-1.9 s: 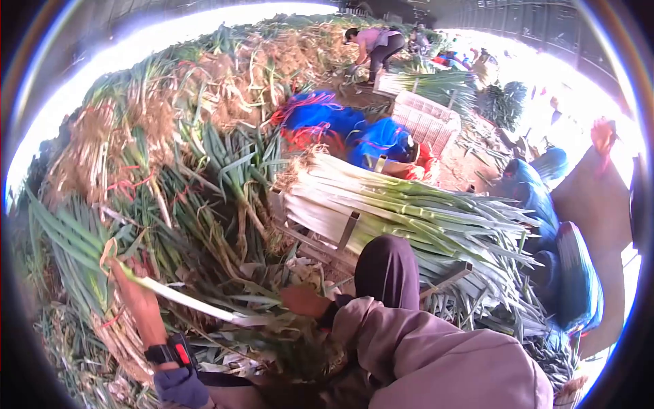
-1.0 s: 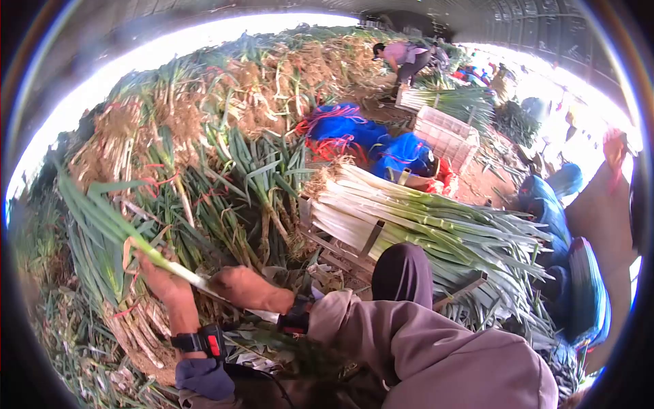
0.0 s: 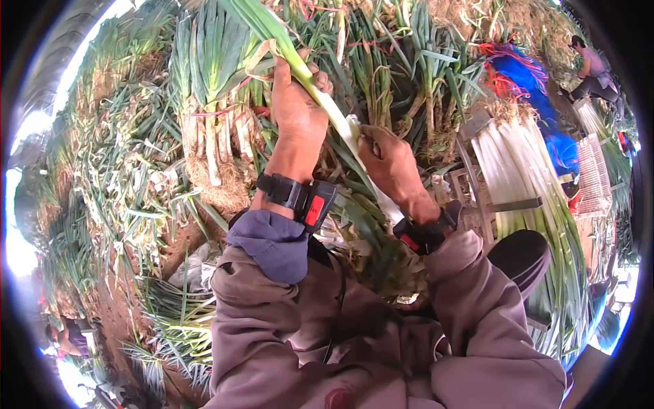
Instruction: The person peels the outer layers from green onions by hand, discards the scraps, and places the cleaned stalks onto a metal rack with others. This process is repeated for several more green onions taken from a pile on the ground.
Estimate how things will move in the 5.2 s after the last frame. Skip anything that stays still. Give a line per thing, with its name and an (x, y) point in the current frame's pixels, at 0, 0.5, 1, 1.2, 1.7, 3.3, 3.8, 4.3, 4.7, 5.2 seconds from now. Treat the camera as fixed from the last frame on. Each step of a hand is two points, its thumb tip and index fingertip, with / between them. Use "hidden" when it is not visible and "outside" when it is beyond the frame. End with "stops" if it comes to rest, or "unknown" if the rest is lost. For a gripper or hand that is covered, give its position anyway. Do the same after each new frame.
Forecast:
long green onion: (319, 97) (309, 101) (259, 114) (255, 109) (270, 102) (254, 120) (248, 122) (287, 82) (435, 106) hidden
left hand: (281, 56)/(306, 54) (254, 52)/(278, 42) (187, 79)/(204, 68) (194, 79)/(211, 77) (235, 59)/(237, 63) (186, 102)/(209, 101) (184, 116)/(202, 108) (246, 69)/(260, 63) (375, 100)/(386, 91) (405, 188)/(409, 156)
right hand: (363, 142)/(365, 135) (388, 132)/(379, 139) (444, 186)/(444, 184) (370, 190)/(380, 163) (335, 177)/(341, 171) (399, 218)/(406, 198) (427, 200)/(419, 226) (376, 181)/(366, 174) (445, 91)/(426, 101) unknown

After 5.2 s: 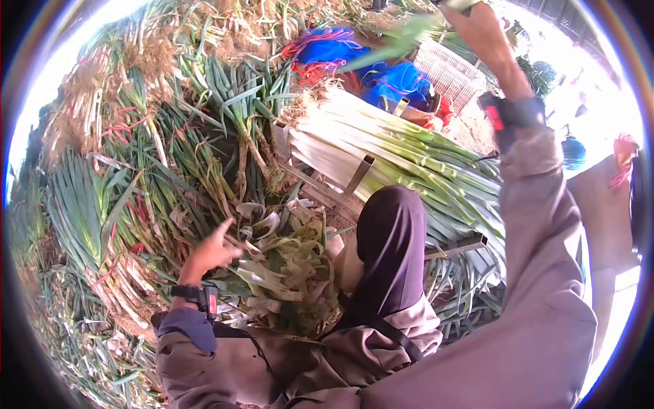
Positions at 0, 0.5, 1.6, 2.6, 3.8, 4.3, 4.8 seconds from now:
long green onion: (445, 10) (400, 142) (402, 147) (365, 152) hidden hidden hidden
green onion with forked leaves: hidden hidden hidden hidden (208, 183) (197, 189) (166, 218)
left hand: (238, 251)/(230, 222) (311, 143)/(301, 128) (348, 117)/(342, 112) (209, 134)/(214, 129) (119, 243)/(129, 233) (119, 245)/(129, 237) (129, 234)/(135, 232)
right hand: (446, 14)/(447, 10) (425, 151)/(425, 144) (438, 166)/(447, 165) (415, 161)/(404, 141) (219, 220)/(230, 209) (215, 232)/(220, 229) (185, 271)/(193, 260)

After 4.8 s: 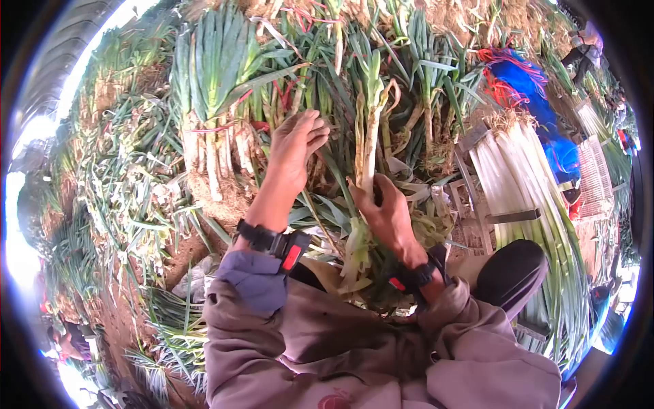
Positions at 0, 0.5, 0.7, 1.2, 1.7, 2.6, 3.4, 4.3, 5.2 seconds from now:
green onion with forked leaves: (370, 128) (319, 144) (330, 146) (279, 147) (346, 149) (318, 140) (311, 148) (337, 165) (284, 152)
left hand: (312, 112)/(316, 114) (303, 104)/(303, 102) (311, 101)/(314, 99) (256, 100)/(258, 97) (342, 102)/(345, 96) (306, 100)/(304, 96) (280, 97)/(293, 91) (317, 106)/(337, 106) (227, 101)/(249, 92)
right hand: (355, 192)/(364, 185) (355, 222)/(364, 206) (335, 152)/(347, 142) (377, 255)/(379, 246) (342, 138)/(354, 127) (383, 185)/(396, 179) (343, 153)/(336, 160) (351, 177)/(352, 177) (397, 248)/(396, 237)

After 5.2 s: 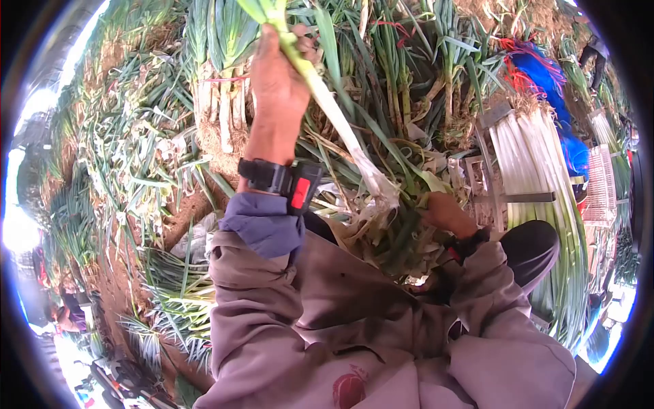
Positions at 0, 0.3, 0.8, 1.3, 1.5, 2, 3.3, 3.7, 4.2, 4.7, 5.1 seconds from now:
green onion with forked leaves: (319, 90) (317, 80) (305, 83) (340, 92) (336, 96) (347, 98) (263, 92) (269, 82) (356, 90) (286, 80) (291, 88)
left hand: (264, 32)/(288, 25) (258, 24)/(281, 14) (243, 29)/(270, 18) (305, 26)/(335, 23) (298, 29)/(333, 26) (310, 26)/(349, 23) (189, 56)/(206, 48) (202, 58)/(214, 52) (339, 34)/(321, 30) (251, 24)/(237, 24) (224, 45)/(229, 47)
right hand: (417, 212)/(416, 200) (383, 160)/(385, 137) (431, 177)/(432, 171) (361, 102)/(354, 106) (358, 103)/(353, 101) (369, 115)/(365, 132) (373, 180)/(376, 175) (399, 173)/(402, 154) (369, 107)/(372, 89) (392, 243)/(390, 240) (391, 163)/(390, 160)

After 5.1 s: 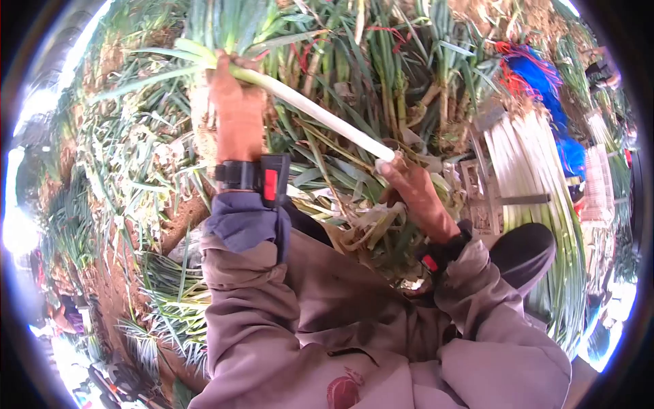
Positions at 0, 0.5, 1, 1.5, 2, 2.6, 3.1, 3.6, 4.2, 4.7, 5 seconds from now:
green onion with forked leaves: (286, 94) (291, 81) (354, 72) hidden (579, 188) (569, 180) (566, 176) hidden hidden hidden hidden
thick leafy green onion: hidden hidden hidden hidden hidden hidden hidden (429, 73) (396, 78) (406, 75) (418, 85)
thin green onion stalk: hidden hidden hidden hidden hidden hidden hidden hidden hidden (406, 83) (415, 71)
left hand: (220, 52)/(225, 54) (226, 58)/(229, 57) (304, 40)/(309, 27) (427, 66)/(434, 71) (489, 111)/(491, 116) (479, 117)/(480, 123) (466, 96)/(468, 102) (372, 56)/(383, 56) (318, 62)/(330, 60) (354, 64)/(364, 64) (360, 86)/(357, 90)
right hand: (383, 167)/(383, 164) (426, 161)/(424, 162) (399, 97)/(379, 107) unknown

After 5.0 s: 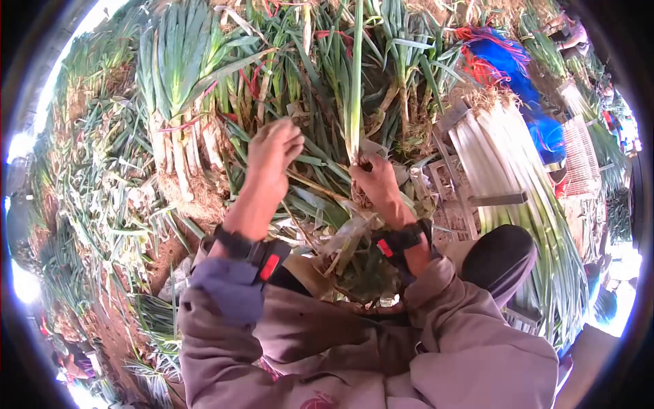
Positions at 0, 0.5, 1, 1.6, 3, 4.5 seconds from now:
thick leafy green onion: (350, 112) (328, 209) (188, 144) (210, 145) (244, 146) (223, 140)
thin green onion stalk: (357, 87) (358, 108) (333, 129) hidden hidden hidden
left hand: (292, 122)/(292, 124) (331, 154)/(340, 169) (156, 109)/(161, 110) (201, 103)/(221, 91) (244, 104)/(238, 76) (181, 87)/(190, 79)
right hand: (355, 168)/(358, 166) (323, 203)/(317, 200) (355, 214)/(353, 220) (249, 133)/(257, 120) (283, 153)/(284, 141) (320, 234)/(321, 225)

